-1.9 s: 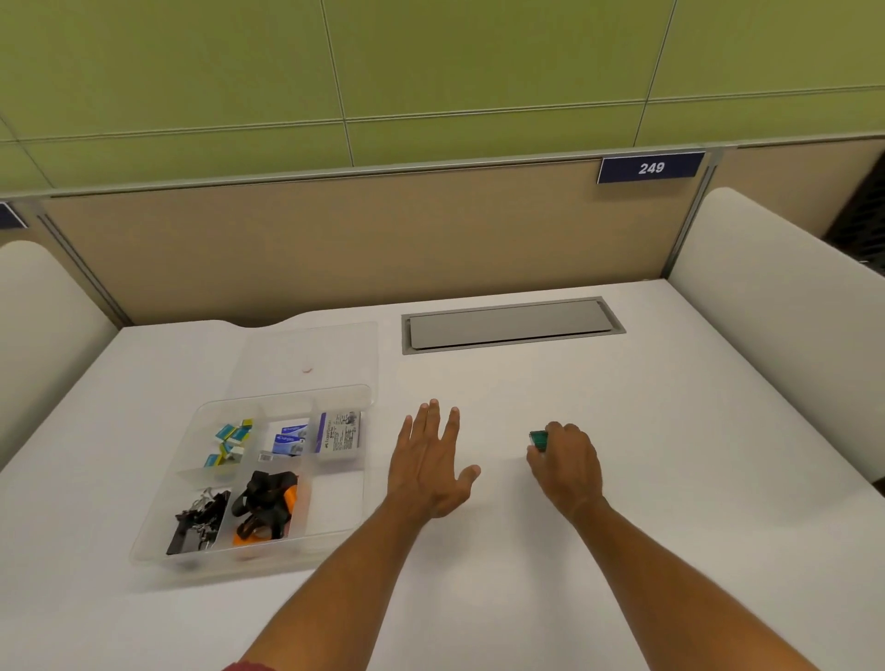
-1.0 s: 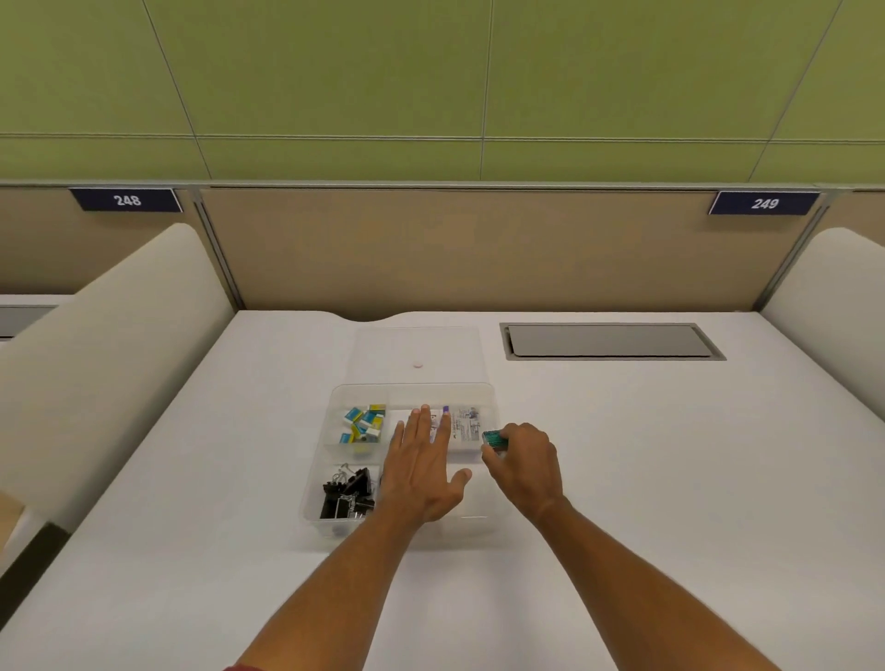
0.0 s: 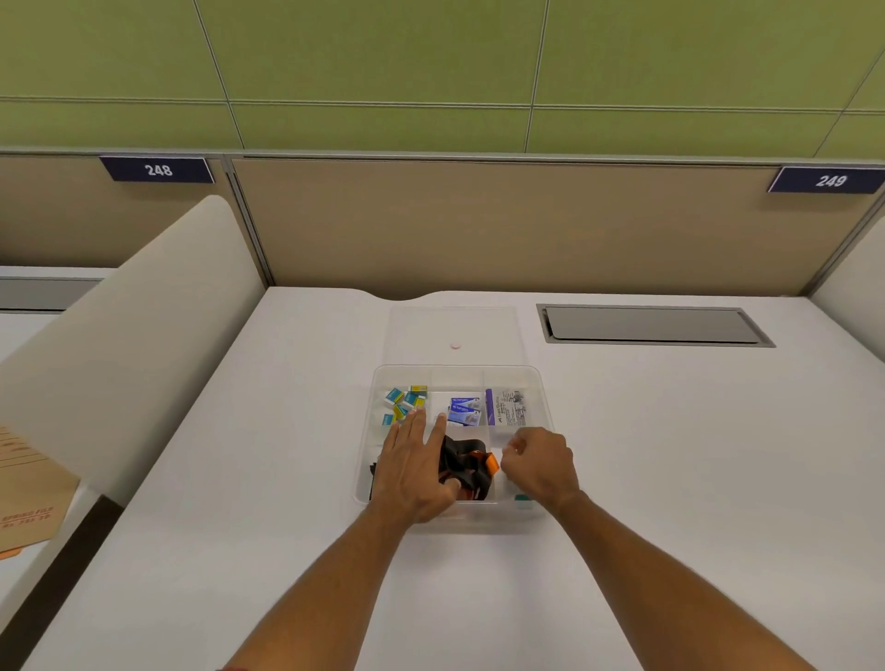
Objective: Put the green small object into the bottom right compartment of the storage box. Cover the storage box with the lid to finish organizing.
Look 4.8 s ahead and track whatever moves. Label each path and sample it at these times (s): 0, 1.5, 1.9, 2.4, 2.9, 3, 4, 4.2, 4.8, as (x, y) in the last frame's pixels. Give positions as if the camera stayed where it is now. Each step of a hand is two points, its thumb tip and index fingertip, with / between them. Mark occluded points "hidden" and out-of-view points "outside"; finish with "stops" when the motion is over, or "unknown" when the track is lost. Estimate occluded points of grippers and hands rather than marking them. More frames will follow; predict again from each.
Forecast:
clear plastic lid: (455, 342) (455, 342) (455, 342) (454, 342) (458, 324) (458, 312) (463, 304) (461, 344) (460, 423)
left hand: (457, 475)/(442, 407) (433, 390)/(406, 345) (415, 356)/(385, 331) (413, 342)/(386, 337) (401, 313)/(379, 314) (398, 304)/(376, 306) (345, 312)/(358, 310) (353, 340)/(354, 337) (365, 421)/(358, 415)
right hand: (508, 452)/(507, 455) (480, 379)/(511, 345) (485, 345)/(518, 329) (485, 332)/(516, 337) (505, 305)/(531, 312) (509, 297)/(535, 304) (565, 307)/(560, 310) (560, 335)/(560, 340) (552, 423)/(551, 418)

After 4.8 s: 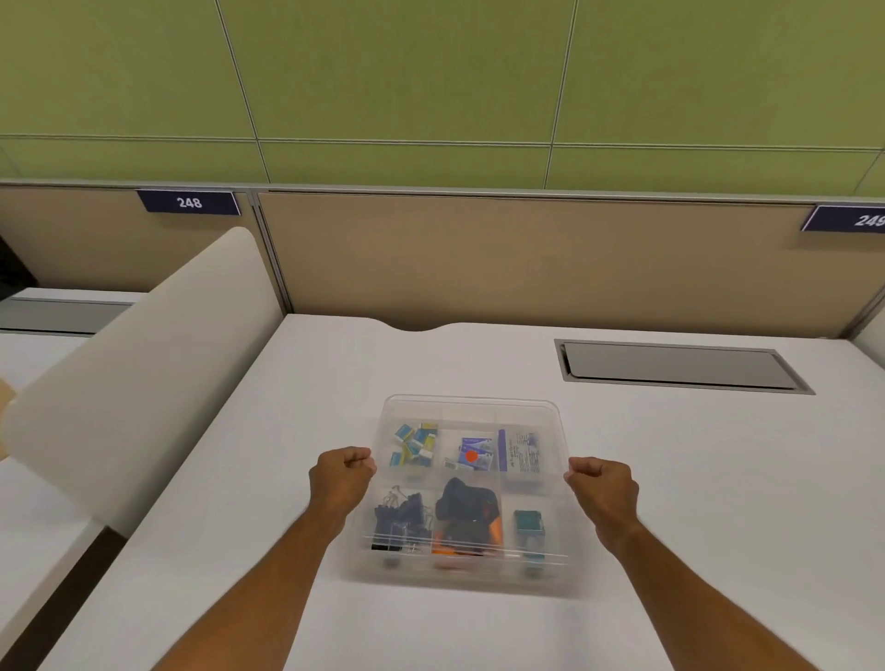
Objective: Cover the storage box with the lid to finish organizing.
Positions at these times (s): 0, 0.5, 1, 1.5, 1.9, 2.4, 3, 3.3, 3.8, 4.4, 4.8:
left hand: (371, 462)/(364, 454) (369, 475)/(363, 463) (375, 482)/(367, 469) (435, 544)/(381, 473) (436, 547)/(386, 474) (375, 544)/(361, 485) (375, 549)/(372, 476) (374, 487)/(371, 462) (372, 478)/(371, 470) (384, 435)/(380, 436) (387, 431)/(383, 426)
right hand: (567, 473)/(566, 467) (570, 479)/(569, 469) (564, 484)/(569, 469) (491, 559)/(540, 470) (493, 557)/(543, 474) (554, 564)/(567, 493) (563, 570)/(571, 492) (560, 492)/(575, 481) (556, 463)/(567, 467) (556, 460)/(563, 454) (545, 431)/(553, 423)

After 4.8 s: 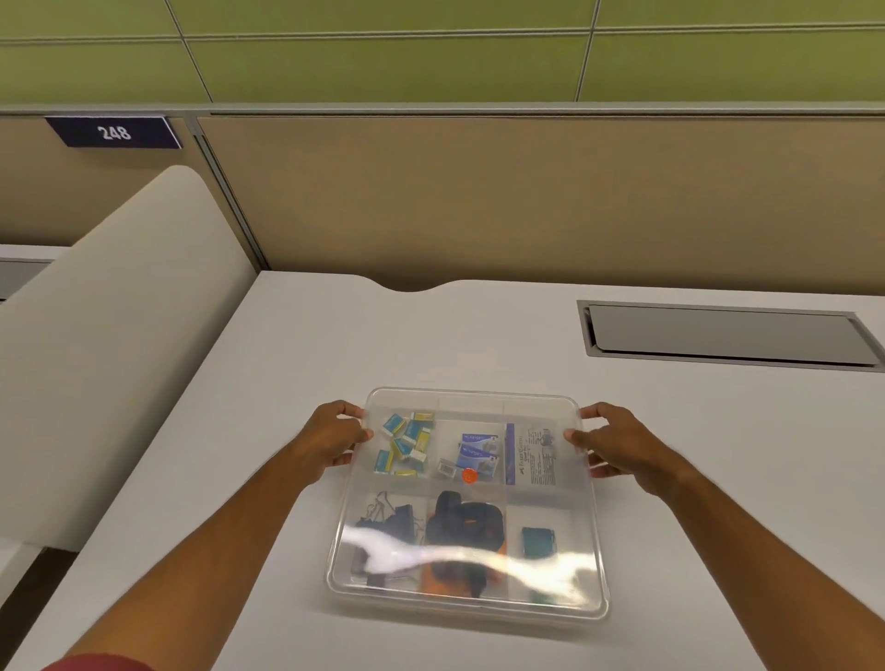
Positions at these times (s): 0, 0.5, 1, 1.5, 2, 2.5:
left hand: (370, 429)/(365, 421) (377, 387)/(370, 405) (387, 384)/(371, 391) (418, 378)/(394, 403) (405, 390)/(369, 395) (364, 445)/(349, 452)
right hand: (563, 433)/(573, 420) (571, 390)/(569, 410) (550, 383)/(561, 400) (519, 386)/(547, 398) (545, 397)/(568, 399) (583, 469)/(595, 460)

